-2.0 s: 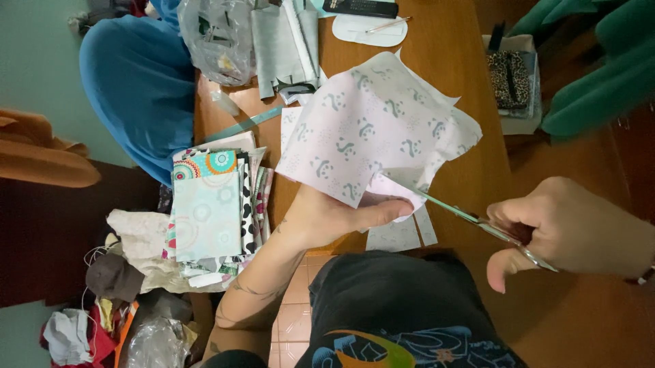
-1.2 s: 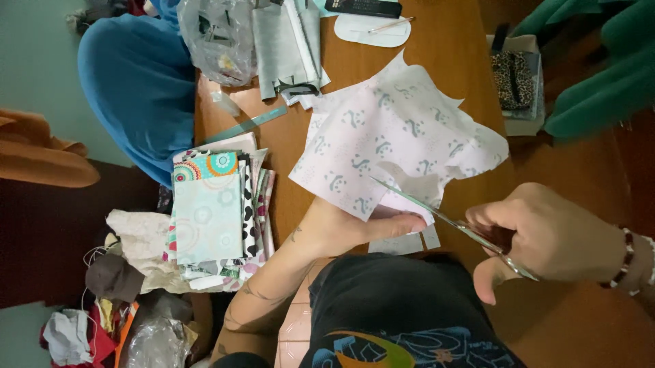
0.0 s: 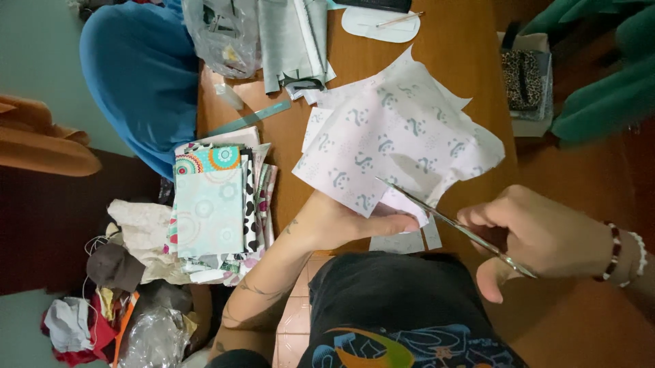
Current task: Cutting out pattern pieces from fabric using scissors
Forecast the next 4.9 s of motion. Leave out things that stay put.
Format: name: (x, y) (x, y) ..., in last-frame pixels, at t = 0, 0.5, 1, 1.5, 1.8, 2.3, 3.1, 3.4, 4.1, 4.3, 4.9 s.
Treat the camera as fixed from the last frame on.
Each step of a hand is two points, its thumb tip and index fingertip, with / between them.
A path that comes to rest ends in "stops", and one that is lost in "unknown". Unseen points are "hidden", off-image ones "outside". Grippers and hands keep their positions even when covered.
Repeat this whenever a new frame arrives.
metal scissors: (461, 229) (450, 236) (435, 222) (403, 192) (421, 177) (432, 132) (400, 203) (409, 204) (413, 201) (410, 198) (404, 199)
pale pink printed fabric piece: (397, 138) (414, 162) (414, 199) (350, 217) stops
pale pink fabric strip: (403, 206) (387, 224) (371, 225) (357, 202) (352, 179) (373, 182) (321, 124) (346, 150) (350, 151) (347, 148) (342, 148)
left hand: (410, 228)/(404, 187) (390, 257)/(414, 229) (380, 248)/(387, 219) (371, 217)/(373, 125) (362, 179)/(348, 131) (377, 173)/(316, 121) (351, 162)/(332, 124) (362, 174)/(346, 129) (366, 175)/(348, 129) (364, 175)/(343, 126) (359, 175)/(337, 128)
right hand: (470, 306)/(504, 238) (475, 312)/(507, 239) (465, 290)/(484, 239) (426, 226)/(431, 224) (405, 217)/(391, 187) (366, 165)/(393, 158) (412, 271)/(419, 236) (427, 270)/(426, 237) (424, 274)/(441, 236) (415, 270)/(438, 241) (399, 266)/(436, 244)

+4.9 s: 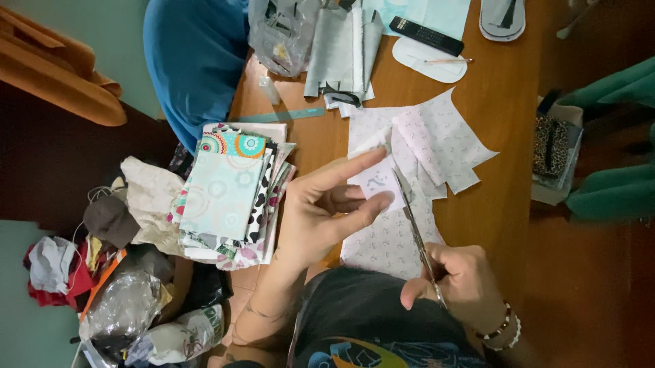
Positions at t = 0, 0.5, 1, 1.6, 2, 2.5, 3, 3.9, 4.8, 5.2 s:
metal scissors: (418, 235) (424, 243) (425, 241) (420, 241) (424, 245) (426, 245) (423, 242) (425, 245) (423, 243) (438, 234)
pale pink fabric strip: (379, 176) (394, 186) (396, 188) (393, 175) (400, 170) (402, 179) (397, 176) (405, 186) (400, 187) (419, 203)
left hand: (388, 205)/(380, 157) (395, 204)/(393, 163) (399, 212)/(397, 170) (390, 203)/(379, 151) (397, 201)/(391, 158) (402, 215)/(399, 171) (397, 212)/(389, 163) (407, 212)/(404, 172) (405, 210)/(401, 168) (420, 232)/(421, 192)
right hand: (398, 297)/(436, 286) (409, 312)/(433, 286) (402, 307)/(428, 286) (393, 298)/(429, 287) (404, 309)/(425, 288) (405, 309)/(423, 285) (392, 297)/(420, 290) (403, 310)/(422, 286) (392, 296)/(421, 291) (409, 301)/(427, 279)

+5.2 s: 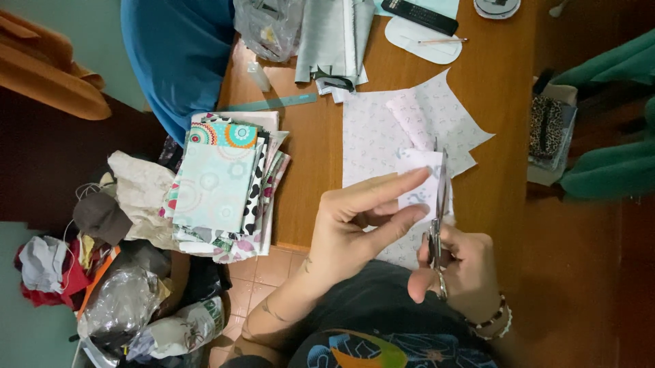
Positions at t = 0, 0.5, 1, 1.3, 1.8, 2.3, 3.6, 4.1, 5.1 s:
metal scissors: (438, 220) (437, 224) (434, 225) (421, 243) (423, 256) (424, 249) (414, 246) (412, 247) (436, 166)
pale pink fabric strip: (420, 189) (414, 188) (410, 190) (382, 192) (388, 211) (388, 214) (384, 214) (385, 217) (350, 183)
left hand: (422, 219)/(422, 178) (417, 217)/(418, 176) (414, 215)/(415, 174) (390, 206)/(413, 169) (388, 211)/(395, 209) (386, 212)/(414, 183) (381, 217)/(408, 186) (383, 224)/(410, 193) (347, 193)/(358, 174)
right hand: (411, 290)/(428, 266) (410, 285)/(431, 273) (402, 281)/(435, 273) (415, 310)/(446, 288) (417, 315)/(449, 292) (425, 322)/(450, 289) (404, 308)/(439, 291) (404, 313)/(433, 293) (391, 185)/(404, 191)

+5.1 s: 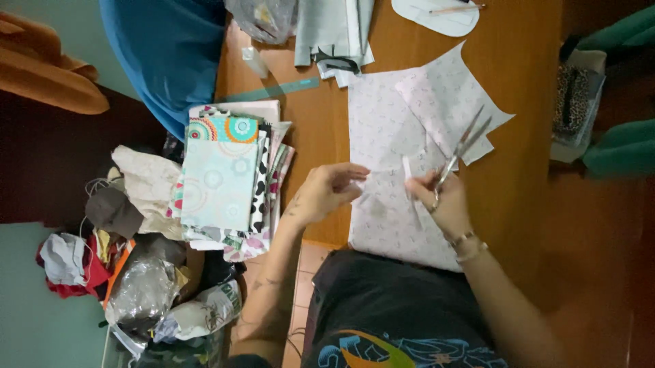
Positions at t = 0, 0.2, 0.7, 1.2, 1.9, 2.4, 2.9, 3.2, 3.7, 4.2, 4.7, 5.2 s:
metal scissors: (453, 160) (420, 135) (407, 99) outside outside (396, 100) (563, 37) (550, 28) (516, 102) (481, 156) (474, 191) (453, 202)
pale pink printed fabric piece: (397, 227) (397, 227) (397, 227) (397, 227) (397, 227) (397, 227) (397, 227) (397, 227) (421, 206) (407, 143) (372, 150) (376, 158)
pale pink fabric strip: (360, 187) (345, 203) (325, 144) (342, 151) (341, 139) (369, 128) (507, 66) (510, 60) (506, 65) stops
thin fabric offcut: (409, 184) (382, 150) (373, 106) outside hidden hidden hidden hidden hidden hidden hidden hidden
left hand: (357, 195)/(369, 174) (346, 203)/(353, 183) (324, 140)/(325, 131) (324, 143)/(328, 145) (317, 134)/(319, 131) (358, 97)/(363, 95) (438, 98)/(431, 85) (411, 165)/(407, 148) (398, 184)/(391, 179) (395, 116)/(388, 113) (336, 138)/(328, 121) (350, 220)/(340, 217)
right hand: (404, 182)/(418, 187) (381, 156)/(395, 153) (368, 115)/(380, 117) outside outside (367, 131)/(384, 119) (507, 55)/(525, 59) (511, 46)/(527, 47) (494, 111)/(504, 113) (446, 168)/(460, 150) (448, 195)/(458, 203) (439, 218)/(462, 217)

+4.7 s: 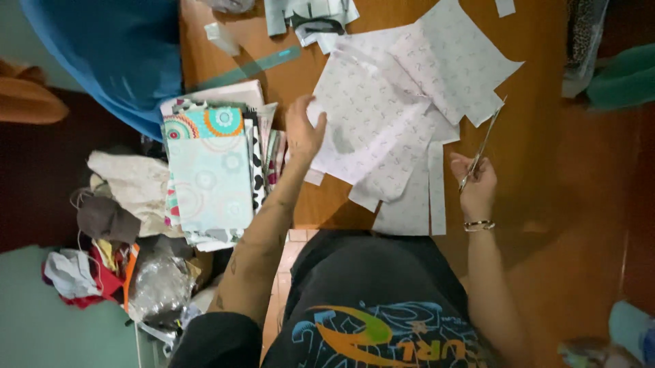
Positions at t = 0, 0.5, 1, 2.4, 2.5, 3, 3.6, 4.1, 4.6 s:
metal scissors: (479, 151) (456, 163) (447, 159) (476, 171) stops
left hand: (324, 112)/(313, 95) (352, 196)/(341, 193) (437, 187)/(426, 179) (436, 181)/(431, 176) stops
right hand: (452, 159)/(462, 166) (443, 182)/(466, 177) (435, 182)/(459, 178) (497, 182)/(508, 172) (498, 181)/(503, 173) (493, 186)/(502, 175) (490, 185)/(503, 168) stops

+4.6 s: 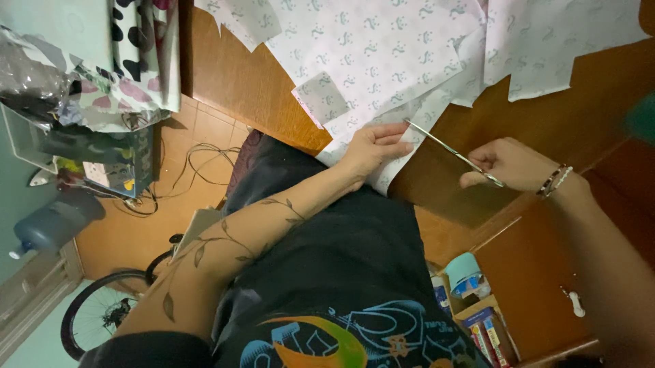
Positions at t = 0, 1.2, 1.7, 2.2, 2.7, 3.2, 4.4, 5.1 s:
metal scissors: (458, 155) (459, 156) (495, 105) outside outside outside (522, 190) (654, 239)
pale pink printed fabric piece: (358, 49) (358, 49) (358, 49) (358, 49) (358, 49) (307, 1) (386, 229) (342, 281)
pale pink fabric strip: (394, 164) (392, 164) (412, 147) outside outside outside stops
left hand: (410, 147)/(410, 127) (407, 148)/(407, 128) (423, 156)/(420, 136) (398, 114)/(399, 108) (361, 82)/(364, 78) (378, 114)/(379, 107) (342, 224)/(366, 217) (178, 253)/(253, 194)
right hand: (457, 182)/(495, 168) (458, 185)/(501, 166) (424, 139)/(448, 128) outside outside outside (452, 160)/(471, 182) (472, 201)/(541, 156)

